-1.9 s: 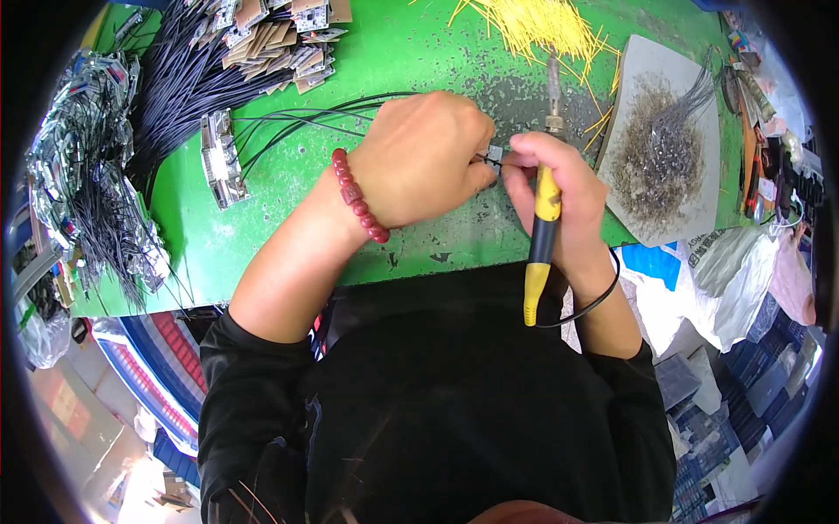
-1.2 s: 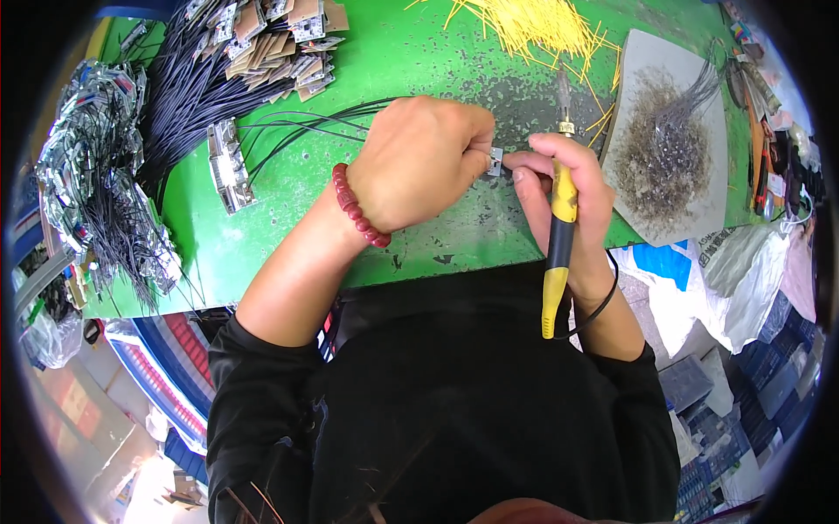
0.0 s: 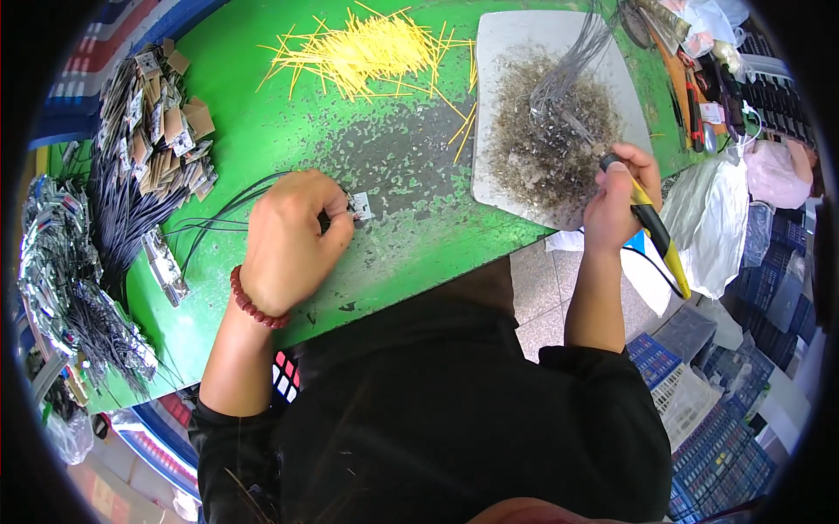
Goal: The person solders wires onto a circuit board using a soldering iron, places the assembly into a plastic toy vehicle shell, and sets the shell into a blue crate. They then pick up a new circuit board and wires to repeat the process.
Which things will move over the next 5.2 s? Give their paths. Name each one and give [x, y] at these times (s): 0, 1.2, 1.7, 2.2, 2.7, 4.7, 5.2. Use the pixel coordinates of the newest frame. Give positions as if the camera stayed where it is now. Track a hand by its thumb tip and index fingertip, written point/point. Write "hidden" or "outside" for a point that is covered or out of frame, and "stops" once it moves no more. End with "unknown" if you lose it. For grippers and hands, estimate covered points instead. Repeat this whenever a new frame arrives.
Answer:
yellow and black soldering iron: [634, 196] [516, 246] [491, 245] [485, 243] [494, 244] [635, 34] outside
left hand: [337, 216]/[330, 214] [347, 209]/[338, 207] [351, 208]/[337, 212] [350, 208]/[337, 210] [349, 207]/[338, 209] [310, 207]/[301, 192] [287, 205]/[275, 190]
right hand: [616, 159]/[614, 145] [497, 235]/[510, 218] [458, 238]/[473, 220] [452, 238]/[469, 217] [463, 235]/[479, 215] [607, 6]/outside outside

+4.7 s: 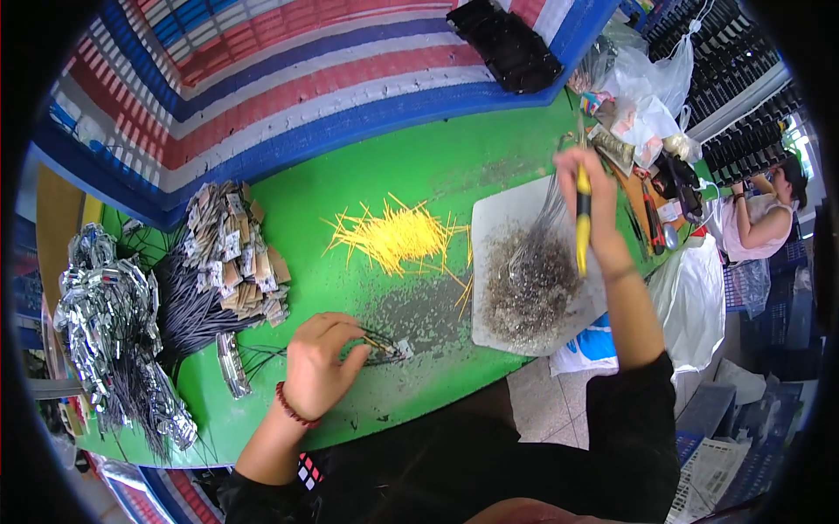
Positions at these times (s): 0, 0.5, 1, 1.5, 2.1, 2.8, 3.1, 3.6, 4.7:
yellow and black soldering iron: [583, 190] [556, 92] [631, 308] [559, 335] [564, 284] [527, 250] [435, 277] [406, 265] [458, 359]
black plastic SWAT toy vehicle shell: [506, 46] [508, 42] [481, 218] [414, 281] [396, 237] [372, 295] [359, 309] [346, 291] [349, 293]
left hand: [362, 348]/[357, 337] [347, 345]/[339, 334] [392, 127]/[374, 118] [347, 223]/[336, 203] [324, 230]/[331, 230] [375, 351]/[374, 348] [380, 349]/[379, 346] [392, 348]/[388, 347] [395, 345]/[390, 346]
right hand: [562, 172]/[563, 157] [543, 87]/[539, 71] [578, 302]/[604, 308] [528, 332]/[527, 343] [543, 276]/[534, 284] [517, 240]/[502, 247] [420, 290]/[397, 280] [388, 259]/[372, 266] [422, 344]/[428, 329]

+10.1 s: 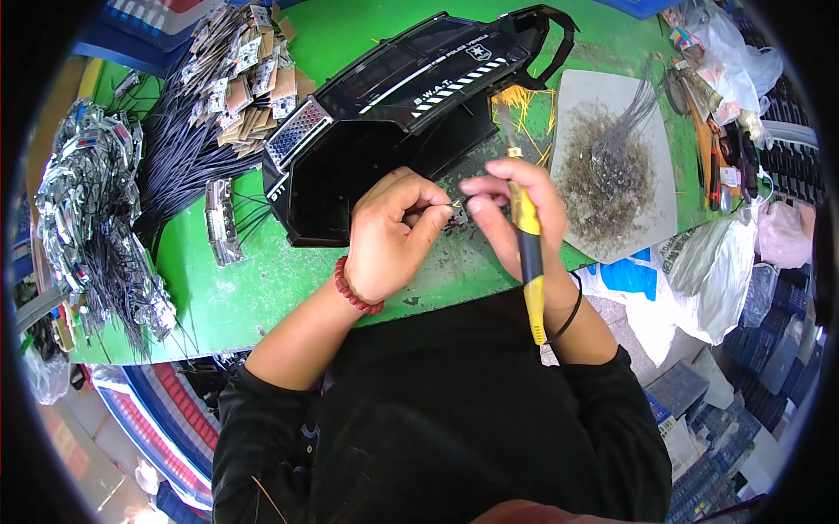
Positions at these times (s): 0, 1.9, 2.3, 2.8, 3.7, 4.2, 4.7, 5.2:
yellow and black soldering iron: [524, 212] [569, 246] [670, 231] [664, 224] [554, 267] stops
left hand: [445, 207]/[440, 204] [438, 212]/[437, 212] [433, 213]/[433, 212] [430, 215]/[433, 214] [437, 215]/[442, 213] stops
right hand: [469, 203]/[491, 163] [540, 247]/[542, 194] [660, 203]/[663, 200] [651, 196]/[654, 197] [523, 256]/[537, 243] [520, 254]/[534, 241] [527, 256]/[541, 242] [528, 254]/[540, 242]

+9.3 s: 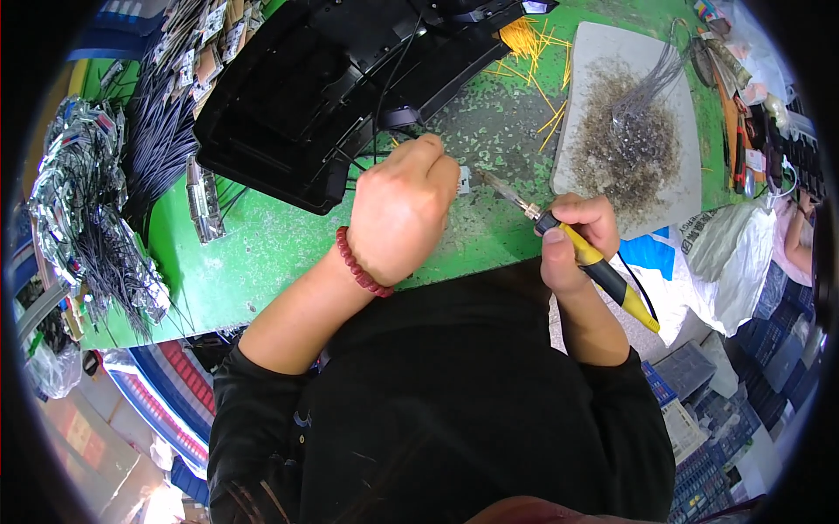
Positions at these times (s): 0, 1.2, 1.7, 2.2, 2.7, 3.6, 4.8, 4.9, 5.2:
yellow and black soldering iron: [574, 244] [533, 212] [513, 226] [485, 220] [486, 217] [556, 225] [559, 212] stops
small circuit board with black wires: [463, 179] [480, 173] [479, 170] hidden hidden [479, 165] stops
black plastic SWAT toy vehicle shell: [351, 76] [351, 76] [351, 76] [351, 76] [414, 38] [389, 66] stops
left hand: [442, 180]/[447, 178] [459, 181]/[459, 171] [458, 184]/[460, 176] [439, 176]/[449, 125] [409, 123]/[423, 112] [445, 156]/[455, 135] [462, 185]/[460, 180] [462, 185]/[460, 180] [471, 194]/[469, 183]
right hand: [542, 231]/[560, 214] [487, 186]/[500, 163] [492, 194]/[488, 186] [474, 205]/[467, 185] [474, 202]/[471, 181] [503, 204]/[521, 180] [501, 189]/[529, 156] [499, 193]/[528, 159] [492, 196]/[528, 159]

